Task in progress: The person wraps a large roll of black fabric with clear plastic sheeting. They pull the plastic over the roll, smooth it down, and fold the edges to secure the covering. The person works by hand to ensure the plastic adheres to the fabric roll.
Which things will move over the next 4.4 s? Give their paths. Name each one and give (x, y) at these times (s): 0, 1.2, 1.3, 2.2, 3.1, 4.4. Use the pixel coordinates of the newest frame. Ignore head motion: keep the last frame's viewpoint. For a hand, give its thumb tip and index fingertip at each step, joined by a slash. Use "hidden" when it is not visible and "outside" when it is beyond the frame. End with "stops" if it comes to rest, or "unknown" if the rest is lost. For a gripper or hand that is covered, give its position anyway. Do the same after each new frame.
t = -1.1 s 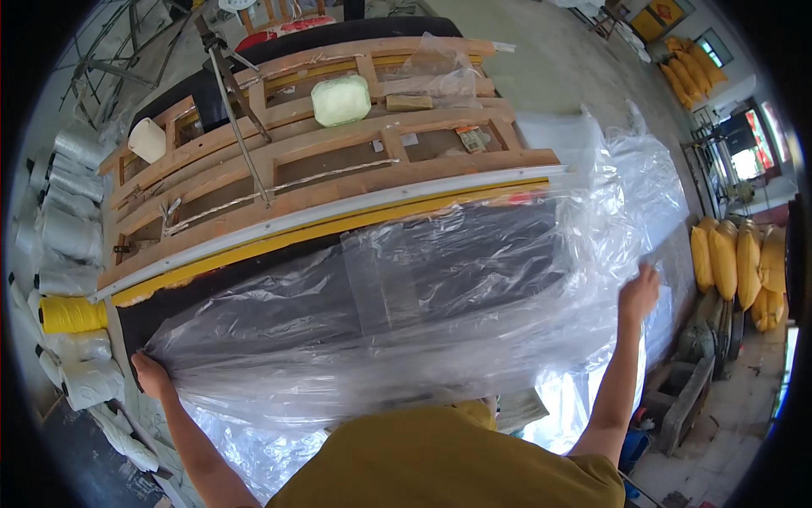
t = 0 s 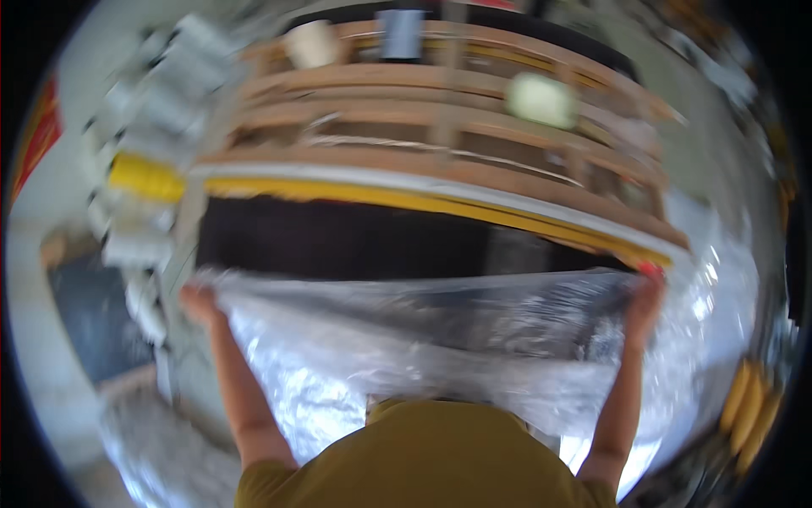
clear plastic sheet: (431, 333) (485, 324) (466, 317) (467, 332) (467, 323) (465, 320)
left hand: (200, 285)/(192, 280) (313, 244)/(306, 239) (285, 256)/(276, 262) (293, 239)/(291, 241) (317, 250)/(319, 244) (295, 296)/(300, 297)
right hand: (641, 285)/(644, 273) (649, 283)/(659, 268) (618, 286)/(628, 273) (613, 296)/(632, 283) (578, 324)/(592, 307) (555, 311)/(577, 281)

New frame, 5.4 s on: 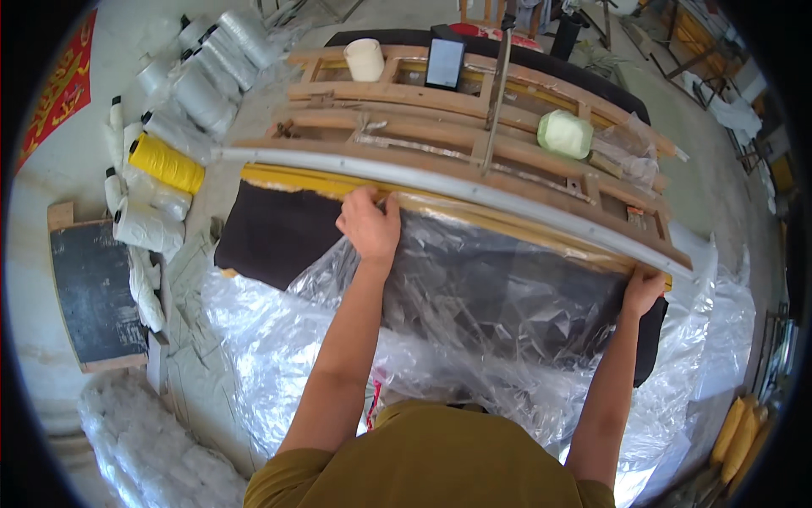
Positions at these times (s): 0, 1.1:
clear plastic sheet: (482, 305) (515, 360)
left hand: (390, 195)/(375, 193) (479, 347)/(483, 319)
right hand: (645, 264)/(648, 276) (566, 354)/(568, 345)

